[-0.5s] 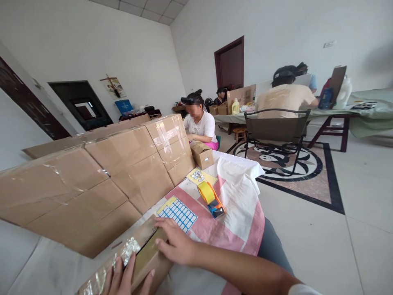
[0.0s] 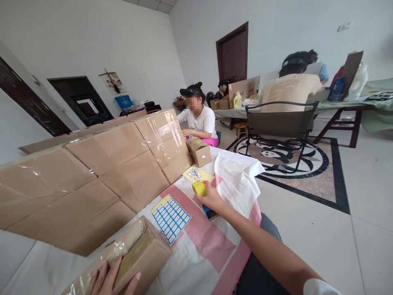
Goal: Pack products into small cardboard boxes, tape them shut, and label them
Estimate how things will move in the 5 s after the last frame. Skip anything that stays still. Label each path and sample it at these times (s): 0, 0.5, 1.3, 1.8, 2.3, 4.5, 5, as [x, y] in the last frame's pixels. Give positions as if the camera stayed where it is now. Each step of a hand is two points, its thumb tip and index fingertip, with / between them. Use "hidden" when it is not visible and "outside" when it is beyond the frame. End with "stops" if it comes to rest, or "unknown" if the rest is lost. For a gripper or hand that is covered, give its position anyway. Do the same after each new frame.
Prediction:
tape dispenser with yellow roll: [203, 195] [204, 201] [190, 204] [192, 208] hidden hidden [204, 203]
right hand: [194, 193]/[201, 182] [197, 196]/[198, 191] [190, 200]/[191, 191] [198, 199]/[194, 195] unknown

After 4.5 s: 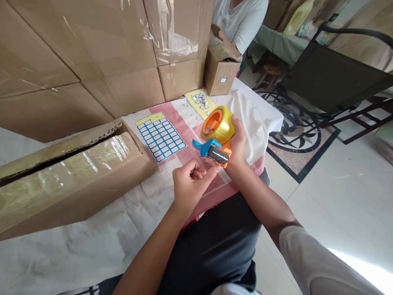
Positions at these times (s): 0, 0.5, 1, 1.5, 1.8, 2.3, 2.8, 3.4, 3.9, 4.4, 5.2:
small cardboard box: [71, 179] [71, 179] [71, 179] [71, 179] [71, 179] [71, 179] [89, 168] [92, 165] [82, 175] [52, 182] [43, 184]
tape dispenser with yellow roll: hidden [217, 137] [232, 129] [210, 122] stops
sheet of blue-bordered labels: [160, 137] [160, 137] [160, 137] [160, 137] [160, 137] [160, 137] [160, 137] [160, 137] [160, 137] [163, 138] [169, 142]
strip of clear tape: hidden hidden [209, 176] [199, 178] [192, 157] [180, 151] [43, 154] [63, 155] hidden hidden hidden
left hand: [216, 167]/[200, 179] [212, 163]/[203, 179] [202, 158]/[198, 176] [191, 163]/[197, 162] [179, 167]/[185, 160] [148, 176]/[152, 170] [23, 200]/[57, 161] [65, 196]/[106, 181] [100, 178]/[113, 156] [75, 176]/[78, 154] [160, 135]/[132, 109]

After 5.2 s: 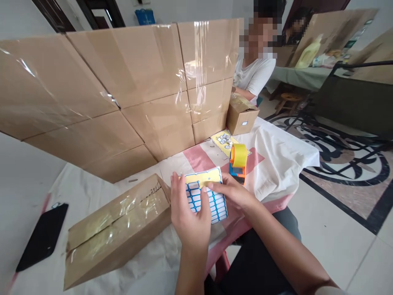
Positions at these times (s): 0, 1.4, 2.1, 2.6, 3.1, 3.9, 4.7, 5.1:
small cardboard box: [117, 229] [117, 229] [117, 229] [117, 229] [117, 229] [130, 217] stops
sheet of blue-bordered labels: [207, 195] [217, 208] [201, 186] stops
small blue-bordered label sticker: hidden hidden [191, 193] [198, 188] [190, 185] [175, 204] [172, 204] [171, 205]
left hand: [201, 190]/[184, 175] [207, 189]/[209, 185] [189, 196]/[190, 193] [198, 196]/[199, 193] unknown
right hand: [205, 186]/[201, 183] [218, 184]/[216, 189] [205, 165]/[206, 152] [199, 197]/[195, 185] [192, 184]/[190, 190] [173, 205]/[176, 208] [174, 208]/[172, 205] [180, 216]/[169, 206]

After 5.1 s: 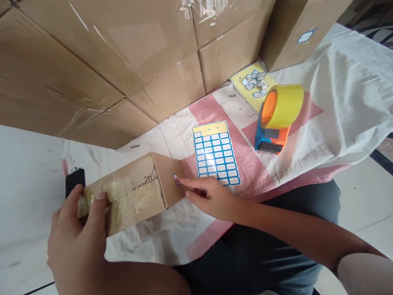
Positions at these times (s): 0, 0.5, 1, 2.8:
small cardboard box: [132, 193] [134, 204] [137, 218] [383, 51]
right hand: [188, 193]/[174, 180] [181, 221]/[172, 182] [177, 250]/[161, 185] [332, 100]/outside

